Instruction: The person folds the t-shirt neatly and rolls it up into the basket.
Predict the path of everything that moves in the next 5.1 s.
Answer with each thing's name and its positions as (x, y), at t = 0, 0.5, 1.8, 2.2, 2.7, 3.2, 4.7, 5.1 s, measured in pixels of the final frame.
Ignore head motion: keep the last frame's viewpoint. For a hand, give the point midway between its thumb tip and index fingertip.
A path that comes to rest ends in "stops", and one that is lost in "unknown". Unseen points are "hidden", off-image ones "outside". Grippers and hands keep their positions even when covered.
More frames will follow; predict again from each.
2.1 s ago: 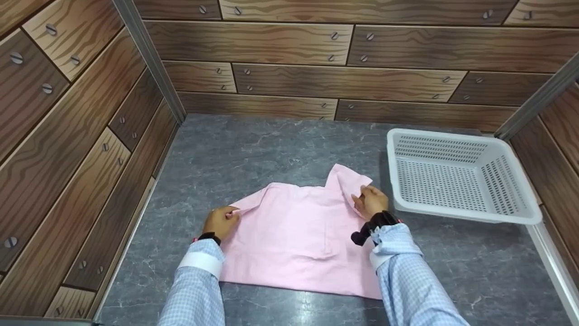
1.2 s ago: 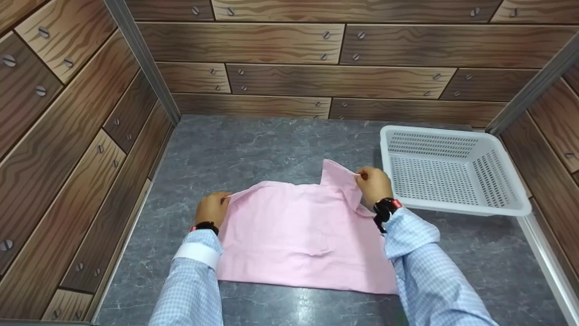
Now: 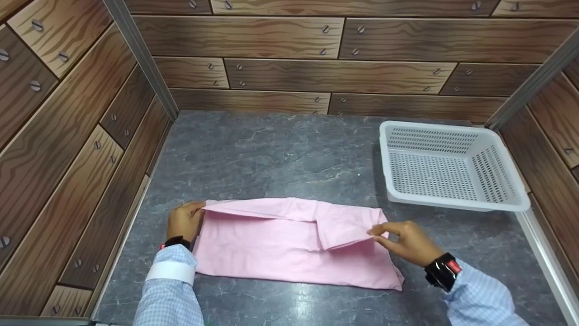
left hand: (215, 209) (217, 230) (213, 208) (221, 206) (245, 224) (239, 223) (271, 229) (270, 225)
right hand: (378, 239) (384, 268) (386, 219) (387, 218) (358, 265) (356, 264) (352, 229) (349, 219)

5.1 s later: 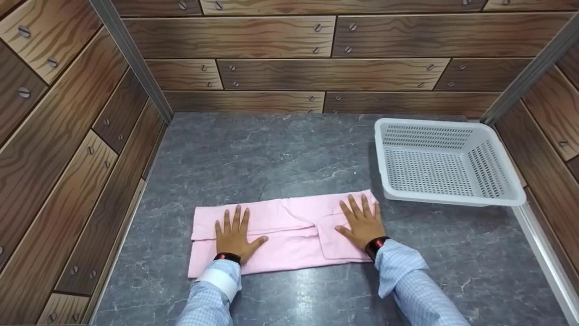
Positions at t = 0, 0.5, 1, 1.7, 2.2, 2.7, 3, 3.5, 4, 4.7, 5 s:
pink t-shirt: (289, 233) (291, 230) (289, 227) (288, 216) (290, 212) (292, 209) (295, 207) (296, 206) stops
left hand: (267, 226) (264, 228) (258, 230) (264, 228) (272, 225) (300, 210) (308, 215) (304, 215) unknown
right hand: (346, 217) (332, 240) (328, 249) (329, 217) (327, 215) (273, 278) (272, 280) (273, 277) (286, 268) (301, 261) (314, 254)

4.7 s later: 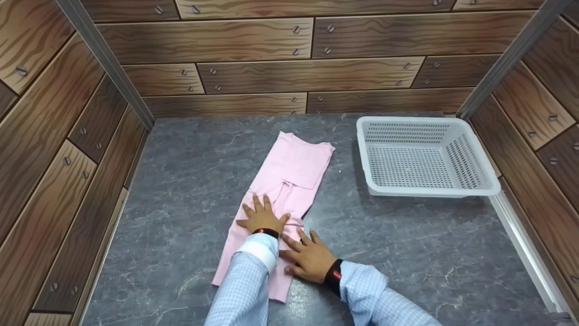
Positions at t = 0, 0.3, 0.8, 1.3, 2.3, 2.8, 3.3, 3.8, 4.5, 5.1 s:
pink t-shirt: (282, 205) (283, 203) (291, 201) (291, 202) (296, 196) stops
left hand: (286, 208) (288, 206) (294, 210) (295, 230) (303, 223) (304, 220) (288, 214) (278, 237) (280, 256) (284, 259)
right hand: (291, 262) (303, 253) (318, 245) (309, 227) (315, 220) (317, 218) (332, 211) (340, 227) (342, 263) (338, 263)

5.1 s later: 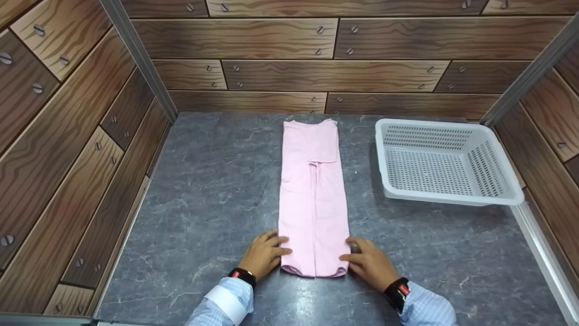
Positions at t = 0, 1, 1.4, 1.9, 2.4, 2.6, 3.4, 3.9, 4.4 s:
left hand: (296, 254) (294, 214) (292, 204) (290, 216) (289, 233) (289, 221) (301, 225) (307, 235) (297, 247)
right hand: (349, 263) (354, 218) (353, 207) (355, 214) (355, 234) (352, 223) (340, 225) (337, 234) (335, 251)

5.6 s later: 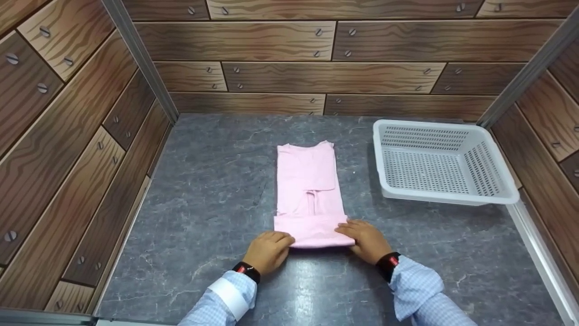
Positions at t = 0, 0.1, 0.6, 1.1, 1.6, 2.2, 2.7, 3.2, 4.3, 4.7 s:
pink t-shirt: (309, 198) (310, 199) (314, 200) (315, 203) (315, 205) (314, 206) (314, 210) stops
left hand: (299, 246) (298, 248) (295, 239) (297, 224) (292, 221) (291, 219) (291, 223) (289, 224) (305, 225) (299, 236)
right hand: (349, 239) (350, 239) (354, 240) (354, 222) (351, 212) (352, 220) (353, 226) (350, 226) (329, 226) (338, 229)

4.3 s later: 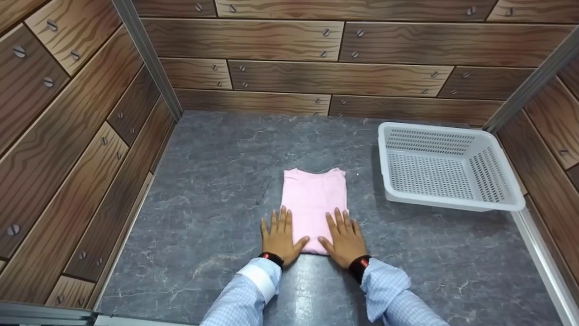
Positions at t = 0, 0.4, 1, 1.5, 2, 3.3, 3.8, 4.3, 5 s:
pink t-shirt: (314, 212) (314, 212) (315, 211) (315, 209) (315, 215) (316, 226) stops
left hand: (307, 226) (301, 237) (311, 243) (308, 240) (302, 239) (294, 228) (290, 220) (287, 219) (304, 222)
right hand: (331, 228) (341, 231) (334, 245) (343, 242) (351, 237) (356, 231) (357, 222) (357, 224) (333, 221)

